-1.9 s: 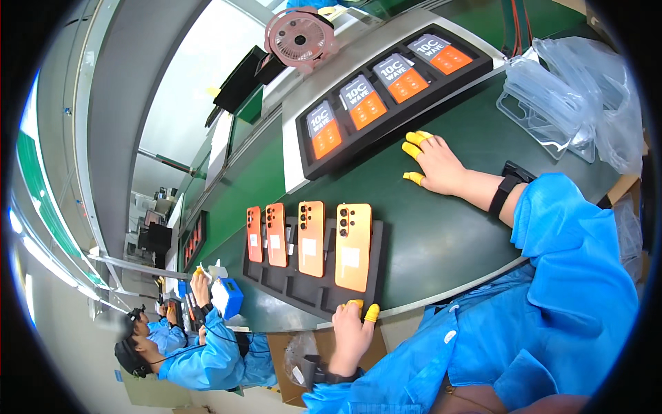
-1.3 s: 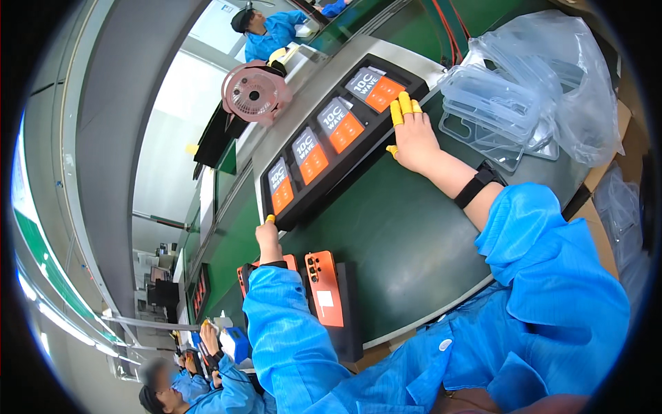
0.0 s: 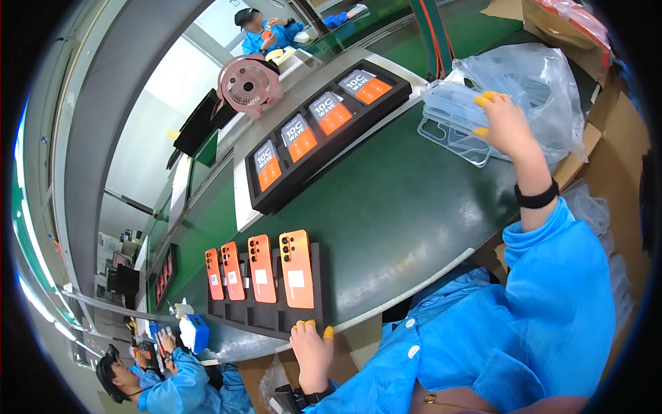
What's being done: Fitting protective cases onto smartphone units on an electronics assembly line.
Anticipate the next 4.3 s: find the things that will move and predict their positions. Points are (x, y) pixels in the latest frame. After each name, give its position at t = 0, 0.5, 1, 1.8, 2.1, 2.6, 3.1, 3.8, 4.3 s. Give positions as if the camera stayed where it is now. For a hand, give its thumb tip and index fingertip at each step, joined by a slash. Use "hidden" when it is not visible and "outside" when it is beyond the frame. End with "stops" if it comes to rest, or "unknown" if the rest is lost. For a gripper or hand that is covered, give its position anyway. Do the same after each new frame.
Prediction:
black foam tray for orange phones: (267, 295) (285, 283) (291, 280) stops
orange smartphone: (296, 269) (296, 269) (311, 234) (313, 238) (314, 239) (312, 243) (411, 257) (415, 260) (408, 259)
clear phone case: (455, 107) (456, 106) (460, 123) (437, 120) (439, 88) (435, 247) (427, 254) (416, 263) (407, 263)
left hand: (329, 331)/(315, 326) (363, 277)/(348, 277) (329, 265)/(309, 259) (316, 253)/(316, 250) (315, 255)/(316, 253) (315, 264)/(313, 251) (412, 291)/(386, 256) (402, 292)/(360, 251) (408, 309)/(350, 259)
right hand: (483, 122)/(479, 98) (473, 133)/(470, 111) (502, 142)/(484, 122) (451, 149)/(451, 127) (444, 130)/(453, 115) (417, 274)/(418, 247) (440, 253)/(430, 243) (444, 271)/(421, 226) (425, 281)/(395, 224)

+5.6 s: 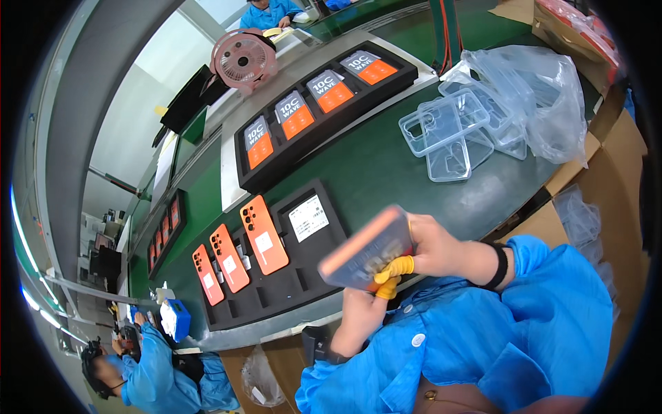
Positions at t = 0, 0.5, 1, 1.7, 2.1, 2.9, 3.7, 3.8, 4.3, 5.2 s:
orange smartphone: (367, 252) (312, 236) stops
orange smartphone: (264, 235) (264, 235) (263, 236) (264, 245) (263, 244) (381, 222) (415, 249) (413, 249) (408, 244) (391, 248)
clear phone case: (367, 252) (312, 236) stops
clear phone case: (444, 121) (444, 130) (440, 119) (435, 111) (423, 131) (405, 238) (405, 238) (405, 238) (406, 248) (391, 247)
left hand: (389, 282)/(388, 272) (316, 262)/(319, 265) (273, 262)/(257, 263) (263, 265)/(261, 257) (262, 265)/(260, 257) (382, 266)/(370, 248) (389, 276)/(369, 240) (390, 276)/(367, 239) (399, 282)/(353, 239) (378, 268)/(363, 265)
right hand: (387, 271)/(381, 237) (462, 148)/(461, 138) (456, 141)/(464, 129) (452, 118)/(454, 120) (432, 132)/(440, 127) (395, 236)/(392, 220) (446, 247)/(435, 231) (445, 242)/(442, 224) (430, 263)/(413, 206) (414, 264)/(408, 206)

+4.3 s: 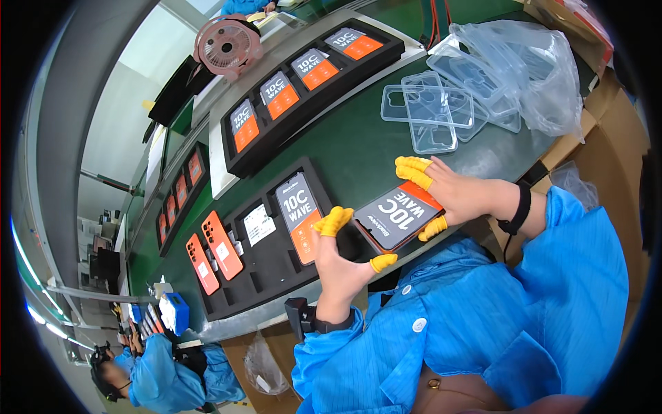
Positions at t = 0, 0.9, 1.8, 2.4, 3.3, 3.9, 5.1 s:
orange smartphone: (400, 215) (384, 219) (270, 232) (262, 244) stops
orange smartphone: (221, 245) (221, 245) (221, 245) (221, 245) (221, 245) (225, 245) (393, 206)
clear phone case: (399, 220) (384, 219) (271, 232) (262, 244) stops
clear phone case: (427, 106) (427, 106) (427, 106) (427, 106) (427, 106) (378, 161) (392, 209)
left hand: (394, 255)/(344, 212) (371, 242)/(356, 239) (280, 281)/(295, 274) (390, 277)/(388, 249) (283, 263)/(303, 241) (224, 258)/(217, 262) (383, 243)/(353, 203)
right hand: (424, 235)/(404, 176) (408, 236)/(398, 176) (402, 193)/(402, 141) (442, 127)/(460, 92) (437, 125)/(438, 99) (421, 175)/(420, 164) (414, 226)/(394, 169)

